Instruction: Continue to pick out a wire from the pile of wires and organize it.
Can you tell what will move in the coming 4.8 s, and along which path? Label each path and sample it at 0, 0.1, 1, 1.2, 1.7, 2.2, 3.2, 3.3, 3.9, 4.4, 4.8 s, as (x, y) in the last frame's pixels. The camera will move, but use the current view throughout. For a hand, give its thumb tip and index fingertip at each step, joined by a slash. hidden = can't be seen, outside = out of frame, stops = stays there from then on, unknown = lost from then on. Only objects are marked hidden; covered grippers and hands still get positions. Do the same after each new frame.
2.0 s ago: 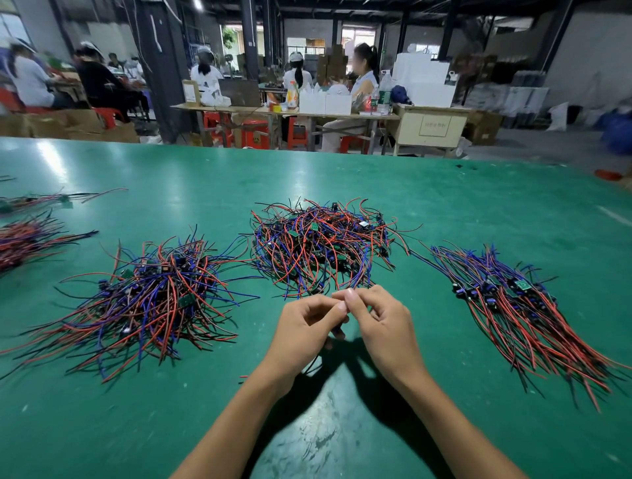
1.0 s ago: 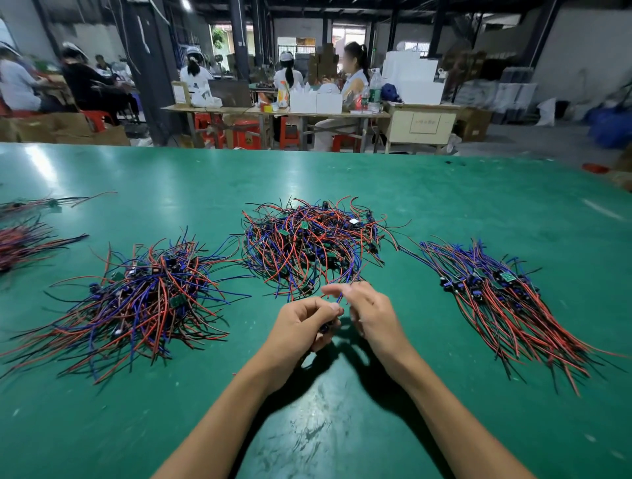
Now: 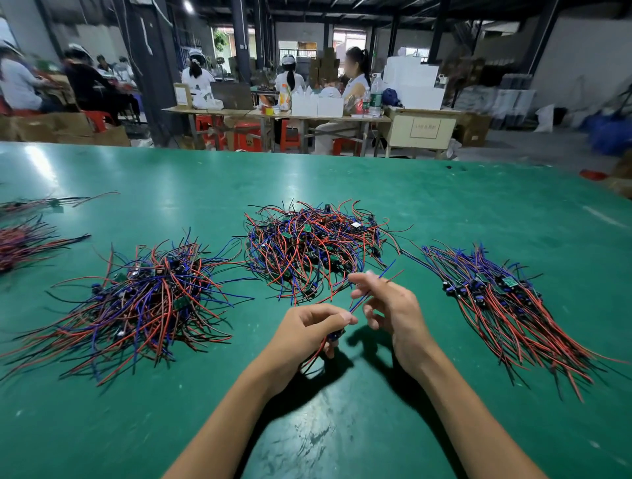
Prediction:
small circuit board with red, blue and black wires: (334, 335) (332, 330) (316, 294) (325, 290) (345, 280) (349, 304) (331, 327) (329, 327) (325, 333) (336, 354) (331, 345)
left hand: (349, 318)/(355, 325) (344, 313)/(350, 320) (308, 278)/(310, 289) (316, 280)/(324, 288) (341, 303)/(324, 290) (337, 291)/(349, 300) (343, 307)/(355, 306) (340, 310)/(350, 303) (334, 312)/(342, 321) (356, 332)/(355, 347) (345, 322)/(353, 324)
right hand: (367, 269)/(347, 276) (345, 286)/(336, 284) (326, 294)/(326, 295) (339, 283)/(331, 295) (355, 274)/(345, 290) (353, 287)/(357, 315) (338, 296)/(340, 315) (340, 292)/(331, 306) (334, 299)/(317, 307) (379, 285)/(367, 284) (363, 273)/(343, 290)

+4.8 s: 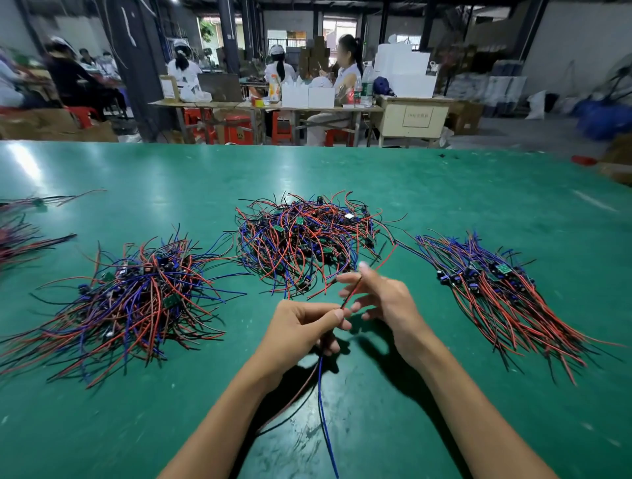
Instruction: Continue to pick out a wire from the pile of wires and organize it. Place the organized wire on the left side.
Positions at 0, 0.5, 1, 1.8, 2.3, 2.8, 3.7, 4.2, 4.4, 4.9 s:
small circuit board with red, blue and black wires: (327, 338) (359, 281) (359, 279) (384, 251) hidden hidden hidden hidden hidden hidden
small circuit board with red, blue and black wires: hidden hidden hidden hidden hidden (367, 250) (320, 279) (328, 285) (327, 286) (315, 276)
left hand: (340, 314)/(349, 316) (327, 304)/(321, 288) (320, 303)/(319, 290) (312, 292)/(310, 283) (306, 296)/(309, 285) (290, 292)/(294, 280) (300, 281)/(301, 277) (301, 289)/(308, 280) (301, 286)/(309, 279) (294, 273)/(295, 266)
right hand: (357, 264)/(337, 282) (395, 252)/(377, 258) (394, 260)/(376, 253) (427, 244)/(412, 241) (416, 261)/(419, 247) (363, 248)/(369, 246) (332, 291)/(330, 272) (336, 286)/(331, 281) (335, 288)/(329, 283) (334, 286)/(333, 264)

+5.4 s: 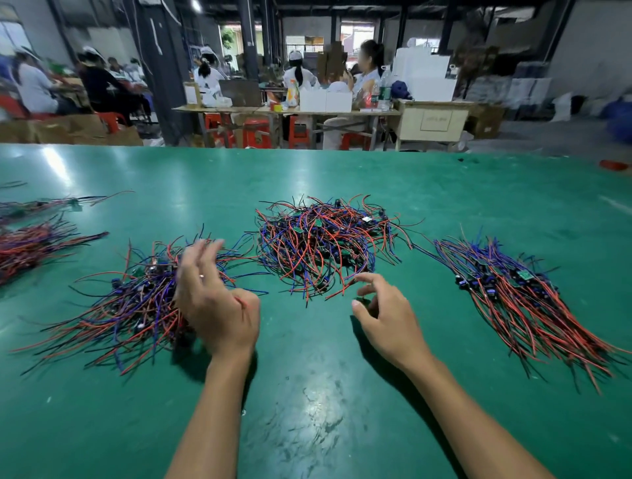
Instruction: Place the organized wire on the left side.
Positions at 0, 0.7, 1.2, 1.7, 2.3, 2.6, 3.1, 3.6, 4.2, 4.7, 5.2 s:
small circuit board with red, blue and black wires: hidden (371, 268) (350, 275) (340, 286) hidden hidden hidden hidden hidden hidden hidden
small circuit board with red, blue and black wires: hidden hidden hidden hidden (352, 266) (344, 267) (299, 288) (318, 310) hidden hidden hidden
left hand: (230, 294)/(221, 244) (268, 274)/(263, 277) (327, 289)/(328, 278) (332, 286)/(337, 278) (248, 257)/(252, 246) (296, 269)/(306, 265) (297, 268)/(319, 272) (324, 285)/(344, 302) (220, 283)/(170, 262) (313, 303)/(318, 287) (306, 299)/(312, 287)
right hand: (355, 301)/(355, 278) (364, 264)/(368, 256) (356, 270)/(350, 273) (343, 287)/(341, 275) (351, 264)/(356, 266) (360, 266)/(361, 269) (341, 279)/(327, 307) (331, 283)/(327, 295) (341, 296)/(336, 285) (331, 301)/(332, 291) (314, 284)/(326, 285)

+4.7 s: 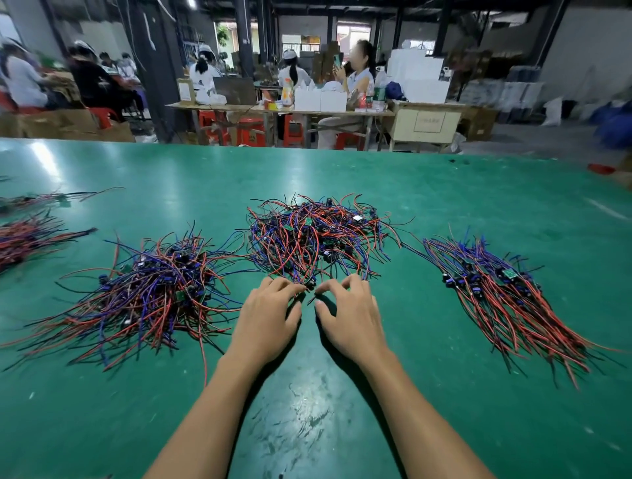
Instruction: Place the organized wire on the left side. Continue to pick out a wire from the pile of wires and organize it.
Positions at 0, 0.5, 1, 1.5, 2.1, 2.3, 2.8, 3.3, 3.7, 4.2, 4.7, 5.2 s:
small circuit board with red, blue and black wires: (309, 285) (313, 287) (300, 270) (311, 275) (315, 274) (311, 271) (206, 239) hidden hidden hidden hidden hidden
small circuit board with red, blue and black wires: hidden hidden hidden hidden hidden hidden hidden hidden (318, 266) (289, 278) (327, 297) (310, 276)
left hand: (300, 299)/(305, 284) (293, 295)/(299, 284) (305, 276)/(300, 274) (314, 278)/(323, 281) (311, 275)/(328, 285) (314, 278)/(325, 289) (229, 249)/(230, 224) (230, 261)/(242, 250) (266, 259)/(294, 271) (289, 272)/(301, 279) (322, 306)/(315, 276) (307, 290)/(307, 268)
right hand: (318, 297)/(320, 288) (301, 281)/(314, 282) (332, 271)/(327, 272) (325, 266)/(304, 284) (340, 266)/(324, 264) (341, 264)/(326, 263) (334, 269)/(322, 263) (319, 290)/(325, 284) (321, 256)/(324, 267) (284, 316)/(291, 320) (328, 277)/(316, 277) (342, 273)/(330, 275)

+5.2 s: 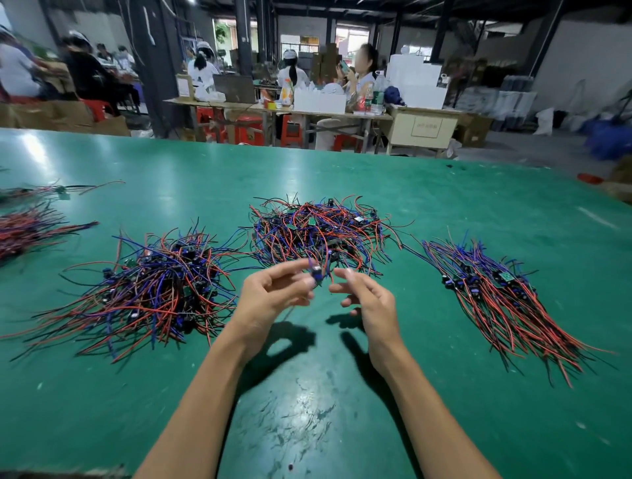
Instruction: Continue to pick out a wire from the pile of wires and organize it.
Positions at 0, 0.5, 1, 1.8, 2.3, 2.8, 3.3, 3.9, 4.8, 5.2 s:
small circuit board with red, blue and black wires: hidden hidden hidden (335, 263) (322, 258) (300, 242) hidden hidden hidden hidden
small circuit board with red, blue and black wires: hidden hidden hidden (370, 280) (394, 274) (376, 293) (376, 293) (349, 273) (309, 271) (343, 298)
left hand: (314, 287)/(313, 266) (222, 258)/(212, 244) (255, 264)/(255, 254) (325, 276)/(330, 273) (309, 272)/(318, 273) (293, 258)/(301, 254) (159, 250)/(133, 232) (333, 278)/(343, 283) (301, 273)/(298, 270) (343, 312)/(339, 309)
right hand: (347, 272)/(334, 274) (332, 296)/(325, 293) (368, 266)/(365, 272) (352, 273)/(335, 289) (367, 269)/(360, 268) (368, 269)/(362, 264) (361, 290)/(378, 266) (379, 259)/(362, 257) (352, 272)/(379, 275) (344, 277)/(339, 290)

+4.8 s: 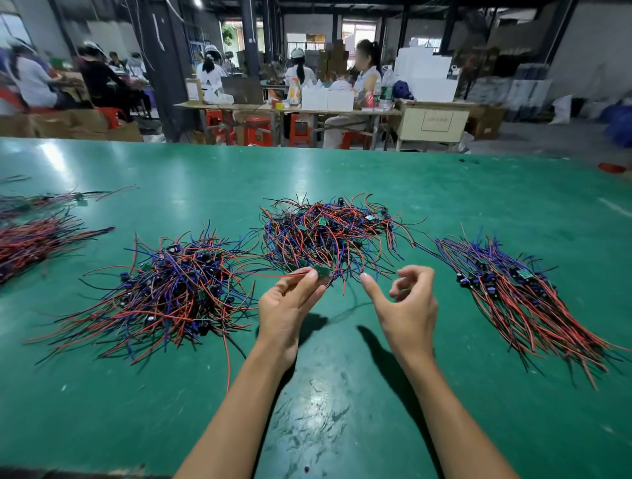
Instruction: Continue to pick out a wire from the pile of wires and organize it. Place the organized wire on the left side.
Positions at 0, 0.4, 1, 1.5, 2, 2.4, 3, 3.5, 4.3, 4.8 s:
small circuit board with red, blue and black wires: (322, 273) (357, 299) (342, 324) (343, 318) (339, 312) (343, 323) (348, 324) (350, 330) (351, 340) (335, 307)
left hand: (314, 275)/(311, 271) (357, 313)/(353, 311) (351, 305)/(341, 285) (344, 298)/(352, 305) (338, 294)/(342, 295) (342, 301)/(351, 311) (348, 303)/(357, 317) (353, 314)/(356, 339) (368, 320)/(373, 329) (332, 288)/(338, 288)
right hand: (366, 273)/(393, 275) (358, 278)/(353, 292) (354, 282)/(345, 290) (357, 279)/(351, 273) (356, 287)/(358, 274) (350, 291)/(351, 277) (347, 286)/(341, 282) (363, 281)/(351, 285) (398, 270)/(385, 271) (351, 287)/(353, 282)

